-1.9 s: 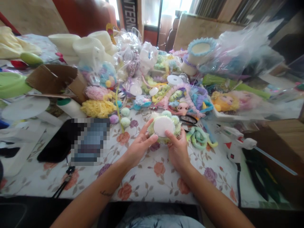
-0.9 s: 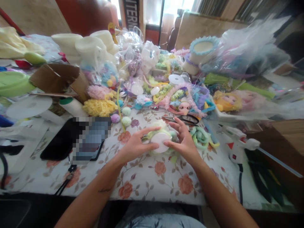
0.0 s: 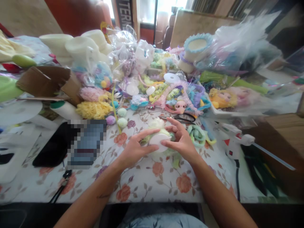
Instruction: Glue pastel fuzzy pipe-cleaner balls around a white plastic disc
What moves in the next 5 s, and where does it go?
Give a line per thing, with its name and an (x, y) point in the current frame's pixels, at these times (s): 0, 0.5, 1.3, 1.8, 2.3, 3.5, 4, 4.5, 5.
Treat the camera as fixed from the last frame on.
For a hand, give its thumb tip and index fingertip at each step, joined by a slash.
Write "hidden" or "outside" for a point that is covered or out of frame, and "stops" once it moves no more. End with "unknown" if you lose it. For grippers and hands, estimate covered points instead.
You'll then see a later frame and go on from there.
white disc with pastel green fuzzy decoration: (159, 139) (139, 121) (149, 129) (142, 123) (144, 121) stops
white hot glue gun: (235, 134) (235, 134) (236, 139) (185, 137) (175, 146) stops
left hand: (158, 146)/(159, 130) (136, 122)/(135, 114) (148, 131)/(145, 119) (143, 129)/(143, 117) (144, 132)/(147, 121) stops
right hand: (162, 141)/(167, 118) (227, 143)/(227, 142) (225, 144)/(230, 150) (172, 149)/(168, 143) (165, 155)/(163, 157) (165, 156)/(167, 167) stops

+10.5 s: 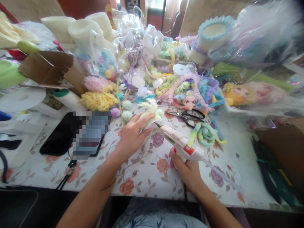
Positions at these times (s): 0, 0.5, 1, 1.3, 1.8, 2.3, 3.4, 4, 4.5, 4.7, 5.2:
white disc with pastel green fuzzy decoration: (151, 117) (151, 117) (152, 117) (151, 117) (146, 115) (148, 115) (149, 119) (159, 135) (160, 141) (157, 135) (158, 130)
white hot glue gun: (182, 144) (184, 143) (185, 143) (183, 142) (237, 144) (256, 137) (255, 139) stops
long green, yellow and blue fuzzy pipe cleaner: (204, 134) (204, 134) (204, 134) (204, 134) (204, 134) (204, 134) (207, 137) (207, 138) (215, 138) (214, 137) (207, 138)
left hand: (152, 128)/(154, 114) (152, 128)/(154, 115) (152, 127)/(154, 115) (152, 128)/(153, 115) (147, 121)/(144, 108) (149, 123)/(149, 110) (150, 125)/(150, 111) (157, 141)/(159, 125) (159, 147)/(164, 131) (156, 140)/(159, 124) (157, 135)/(158, 121)
right hand: (171, 152)/(172, 165) (172, 151)/(173, 164) (172, 150)/(172, 161) (172, 151)/(169, 153) (209, 147)/(200, 143) (241, 140)/(238, 144) (187, 149)/(189, 153) (213, 117)/(213, 120) (180, 128)/(182, 132) (177, 136)/(178, 137) (167, 144)/(165, 144)

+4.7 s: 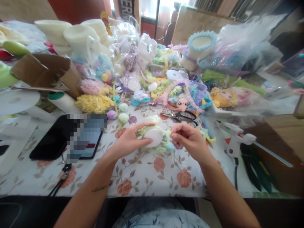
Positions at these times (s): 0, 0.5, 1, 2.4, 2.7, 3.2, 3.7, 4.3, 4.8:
white disc with pastel green fuzzy decoration: (153, 135) (154, 130) (153, 126) (156, 125) (156, 125) (157, 125) (158, 126) (156, 126) (155, 122)
long green, yellow and blue fuzzy pipe cleaner: (203, 134) (198, 135) (197, 136) (197, 136) (198, 137) (198, 136) (199, 136) (200, 135) (203, 135)
left hand: (153, 140)/(155, 125) (154, 135)/(154, 122) (154, 129)/(148, 116) (157, 136)/(153, 118) (155, 136)/(152, 118) (155, 137)/(154, 119) (154, 137)/(154, 119) (154, 136)/(154, 119) (151, 128)/(154, 120)
right hand: (172, 135)/(173, 136) (163, 143)/(161, 143) (162, 141)/(156, 140) (158, 137)/(158, 138) (159, 138)/(158, 138) (160, 135)/(161, 143) (158, 139)/(157, 137) (165, 136)/(163, 138) (168, 137)/(165, 135)

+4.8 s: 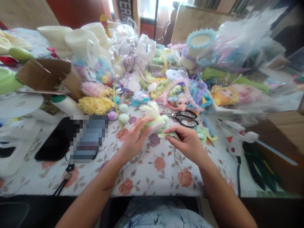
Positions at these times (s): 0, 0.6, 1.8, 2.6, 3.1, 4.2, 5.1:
white disc with pastel green fuzzy decoration: (155, 122) (157, 123) (158, 124) (158, 124) (159, 124) (161, 126) (162, 126)
left hand: (150, 128)/(153, 119) (152, 130)/(157, 122) (157, 136)/(159, 126) (156, 135)/(160, 126) (157, 135)/(160, 127) (159, 137)/(161, 130) (160, 139)/(162, 132)

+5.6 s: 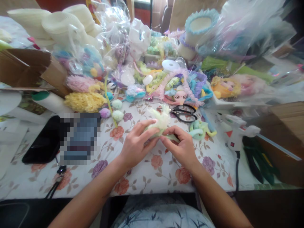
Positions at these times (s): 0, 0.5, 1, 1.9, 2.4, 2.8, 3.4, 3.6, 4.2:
left hand: (156, 138)/(159, 131) (156, 137)/(158, 131) (156, 137)/(159, 131) (156, 138)/(159, 132) (155, 137)/(159, 131) (155, 137)/(160, 131) (155, 139)/(154, 124) (154, 136)/(151, 121) (156, 136)/(151, 125)

